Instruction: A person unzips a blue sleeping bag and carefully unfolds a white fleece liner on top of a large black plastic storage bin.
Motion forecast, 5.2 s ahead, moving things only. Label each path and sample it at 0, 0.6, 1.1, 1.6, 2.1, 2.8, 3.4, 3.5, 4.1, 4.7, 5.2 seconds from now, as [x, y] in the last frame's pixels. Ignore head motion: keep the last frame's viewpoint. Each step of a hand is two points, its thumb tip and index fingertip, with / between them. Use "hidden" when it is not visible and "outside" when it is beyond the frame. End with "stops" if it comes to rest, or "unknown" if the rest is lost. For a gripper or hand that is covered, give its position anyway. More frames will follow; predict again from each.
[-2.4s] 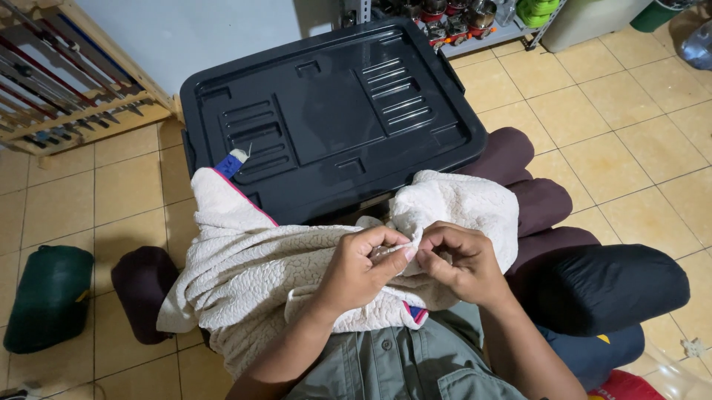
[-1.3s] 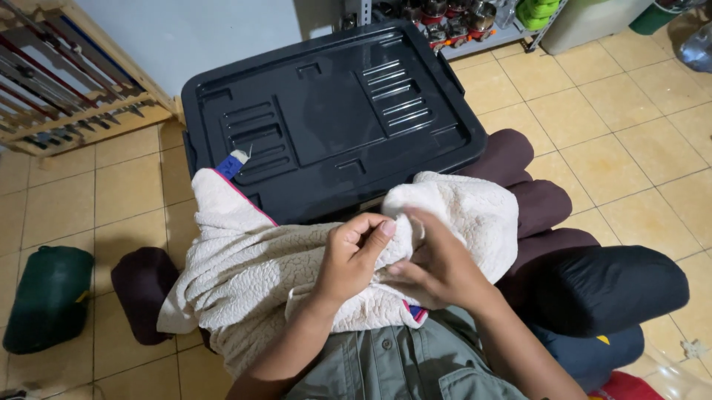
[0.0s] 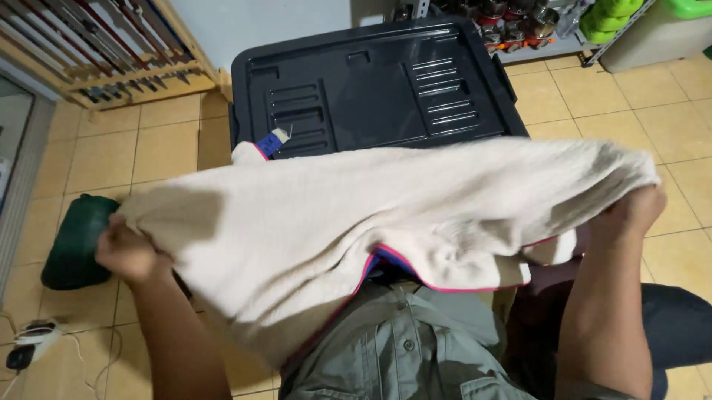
blue sleeping bag with white fleece lining: [356, 211] [372, 216] [383, 233] [392, 227] [378, 232] [371, 242] [367, 225] [368, 226] [363, 220] [366, 228] [368, 228]
left hand: [123, 226]/[126, 223] [320, 270]/[317, 265] [356, 236]/[342, 213] [367, 212]/[367, 212] [280, 239]/[285, 243] [353, 249]/[348, 223] [436, 244]/[447, 240] [434, 243]/[448, 238] [430, 264]/[436, 255] [445, 259]/[440, 256] [446, 260]/[443, 258]
right hand: [560, 188]/[575, 175] [452, 275]/[434, 251] [555, 300]/[540, 241] [406, 299]/[393, 273] [474, 207]/[484, 172] [464, 232]/[460, 231] [453, 263]/[469, 251] [441, 270]/[472, 198] [473, 232]/[488, 238] [477, 247]/[495, 265] [457, 262]/[467, 269]

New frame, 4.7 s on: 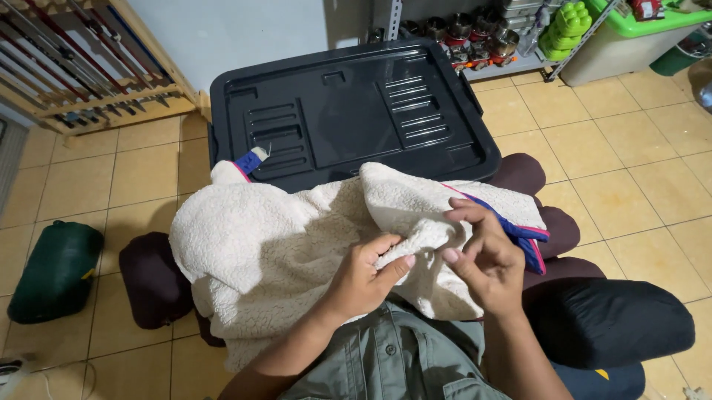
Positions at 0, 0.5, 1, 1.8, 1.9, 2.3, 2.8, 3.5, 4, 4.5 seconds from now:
blue sleeping bag with white fleece lining: [339, 236] [341, 235] [338, 225] [336, 241] [336, 241] [337, 239] [366, 240] [332, 242] stops
left hand: [414, 260]/[411, 258] [415, 261]/[413, 260] [382, 236]/[381, 256] [410, 220]/[409, 250] [397, 212]/[402, 243] [395, 218]/[394, 248] [354, 200]/[367, 223] [421, 257]/[412, 246] [424, 253]/[428, 240] [422, 256]/[429, 243]
right hand: [442, 247]/[460, 263] [425, 262]/[434, 268] [442, 244]/[435, 231] [465, 226]/[478, 214] [453, 250]/[469, 227] [436, 267]/[445, 242] [443, 266]/[437, 244] [473, 258]/[468, 261] [445, 256]/[462, 221] [457, 244]/[472, 224]

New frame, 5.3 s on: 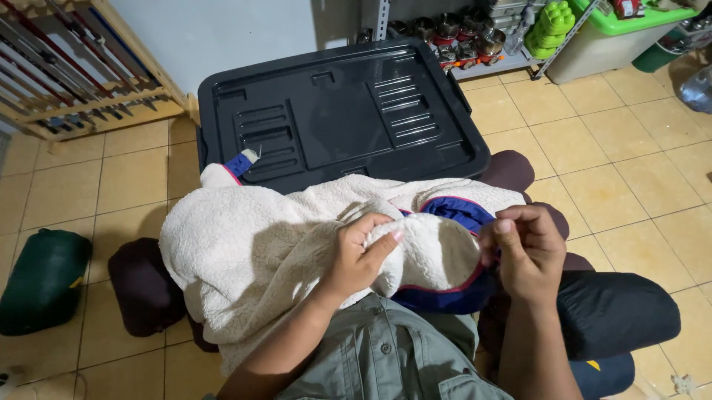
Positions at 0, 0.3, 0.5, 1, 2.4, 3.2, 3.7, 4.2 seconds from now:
blue sleeping bag with white fleece lining: [320, 244] [315, 244] [315, 244] [327, 244] [348, 230] [342, 245] [334, 252] [363, 242]
left hand: [400, 231]/[400, 229] [387, 218]/[386, 219] [388, 225]/[379, 196] [404, 231]/[399, 251] [380, 260]/[376, 222] [308, 226]/[312, 232] [237, 305]/[214, 285] [209, 331]/[238, 325]
right hand: [490, 226]/[499, 221] [436, 261]/[436, 237] [456, 255]/[442, 242] [450, 246]/[447, 217] [582, 188]/[604, 184] [450, 215]/[458, 196] [464, 261]/[451, 246] unknown

